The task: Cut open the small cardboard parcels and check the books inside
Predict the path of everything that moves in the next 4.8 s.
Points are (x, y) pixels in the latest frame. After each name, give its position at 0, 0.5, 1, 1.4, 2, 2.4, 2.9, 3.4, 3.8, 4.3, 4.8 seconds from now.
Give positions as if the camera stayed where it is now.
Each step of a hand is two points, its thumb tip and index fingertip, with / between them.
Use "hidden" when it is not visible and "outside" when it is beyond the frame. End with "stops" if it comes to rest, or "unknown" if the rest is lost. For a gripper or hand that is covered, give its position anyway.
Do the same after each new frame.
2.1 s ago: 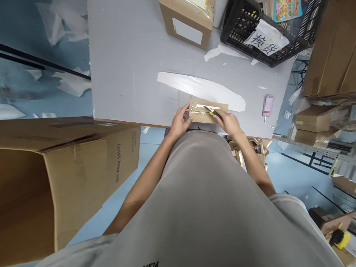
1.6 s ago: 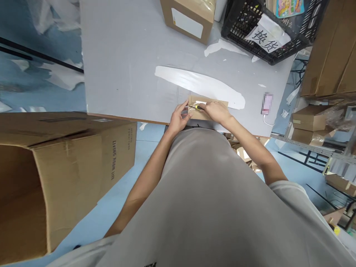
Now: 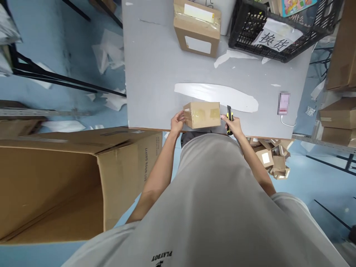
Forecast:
small taped cardboard parcel: (202, 115) (219, 114) (219, 115) (220, 113) (220, 114) (220, 115) (219, 115) (220, 113) (220, 114) (222, 114) (218, 115)
black and yellow utility knife: (229, 119) (240, 111) (235, 114) (215, 120) (211, 120) (211, 126) (237, 125) (238, 118) (237, 115) (238, 122) (247, 120)
right hand: (220, 113)/(222, 119) (230, 112)/(234, 115) (231, 118)/(232, 114) (214, 123)/(212, 122) (212, 124)/(211, 124) (211, 131)/(210, 132) (234, 128)/(230, 124) (237, 121)/(235, 116) (236, 119)/(235, 115) (237, 127)/(235, 125) (245, 122)/(244, 119)

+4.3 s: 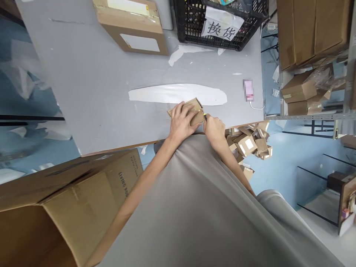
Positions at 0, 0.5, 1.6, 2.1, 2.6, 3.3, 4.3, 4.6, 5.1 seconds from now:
small taped cardboard parcel: (189, 113) (184, 114) (163, 119) (164, 116) (166, 118) (163, 118) (168, 119) stops
black and yellow utility knife: (206, 116) (215, 113) stops
white foam wrapping sleeve: hidden hidden hidden (166, 118) (166, 118) (166, 118) (175, 117) (175, 116) (178, 119)
left hand: (201, 123)/(200, 112) (196, 126)/(193, 113) (140, 124)/(140, 121) (152, 126)/(148, 125) (162, 143)/(151, 119) (156, 137)/(147, 122) (163, 120)/(167, 114) (162, 122)/(166, 118) (169, 126)/(170, 126)
right hand: (207, 122)/(206, 120) (214, 116)/(214, 113) (182, 114)/(180, 113) (177, 104)/(179, 95) (171, 99)/(177, 93) (179, 123)/(180, 113) (194, 122)/(193, 111) (193, 120)/(191, 110) (191, 121)/(188, 112)

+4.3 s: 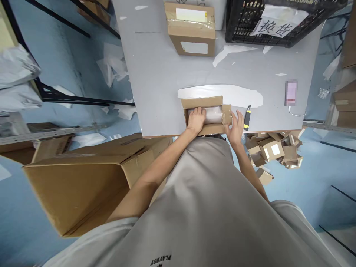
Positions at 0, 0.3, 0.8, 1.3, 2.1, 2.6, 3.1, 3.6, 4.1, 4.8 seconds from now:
small taped cardboard parcel: (206, 116) (206, 117) (206, 118) (205, 125) stops
white foam wrapping sleeve: (211, 115) (212, 115) (214, 118) (206, 112) (198, 120) (209, 114) (207, 110) (206, 109) (211, 114) (212, 117)
thin book with colourful cover: hidden hidden hidden (216, 113) (214, 122) (210, 133) (257, 145) (276, 111) (261, 101) (243, 105)
left hand: (202, 117)/(205, 112) (201, 119)/(204, 115) (206, 124)/(206, 123) (188, 113)/(193, 112) (189, 119)/(192, 115) (197, 114)/(201, 111) (188, 108)/(192, 98) (186, 118)/(190, 114) (204, 120)/(205, 114) (210, 122)/(210, 118)
right hand: (229, 123)/(229, 112) (228, 121)/(227, 111) (225, 122)/(225, 113) (229, 117)/(226, 112) (214, 125)/(214, 123) (214, 136)/(217, 134) (288, 153)/(285, 154) (292, 105)/(290, 109) (269, 94)/(268, 98) (252, 98)/(252, 101)

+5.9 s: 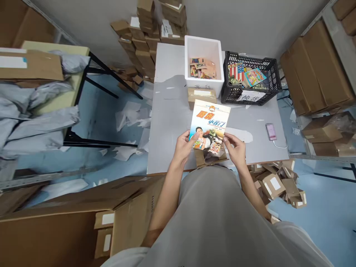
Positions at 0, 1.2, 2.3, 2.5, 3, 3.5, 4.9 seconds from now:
thin book with colourful cover: (209, 128) (221, 121) (218, 131) (212, 121) (222, 132) (228, 130) (207, 134)
left hand: (201, 133)/(200, 132) (218, 131)/(213, 134) (210, 138)/(207, 137) (213, 138)/(211, 136) (211, 134)/(205, 129) (214, 141)/(211, 140) (212, 126)/(219, 131)
right hand: (223, 138)/(221, 134) (226, 136)/(223, 127) (232, 132)/(229, 125) (222, 141)/(221, 127) (234, 135)/(224, 134) (232, 132)/(227, 131) (205, 152)/(200, 151)

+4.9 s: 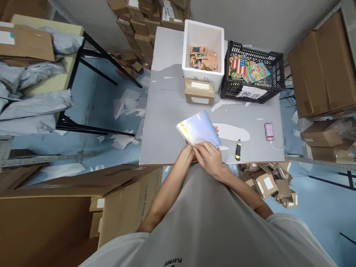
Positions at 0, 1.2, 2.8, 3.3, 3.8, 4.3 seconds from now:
thin book with colourful cover: (199, 131) (209, 127) (217, 128) (210, 133) (206, 134) (214, 144)
left hand: (205, 123)/(212, 128) (198, 132)/(193, 123) (223, 142)/(231, 136) (208, 128)/(209, 129) unknown
right hand: (194, 150)/(190, 148) (224, 131)/(224, 127) (211, 134)/(209, 136) (217, 139)/(220, 137) (219, 146)/(219, 145) (234, 145)/(233, 141)

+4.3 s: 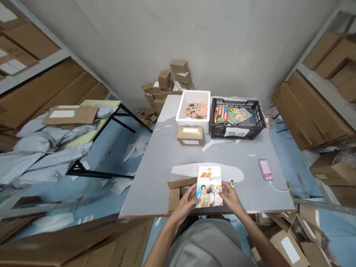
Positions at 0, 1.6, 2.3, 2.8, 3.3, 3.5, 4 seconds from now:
small taped cardboard parcel: (185, 195) (200, 204) outside outside (245, 230) stops
white foam wrapping sleeve: hidden (199, 201) outside outside hidden hidden hidden
thin book with colourful cover: (209, 186) (244, 114) stops
right hand: (217, 191)/(218, 185) (212, 197)/(212, 197) outside outside outside outside outside

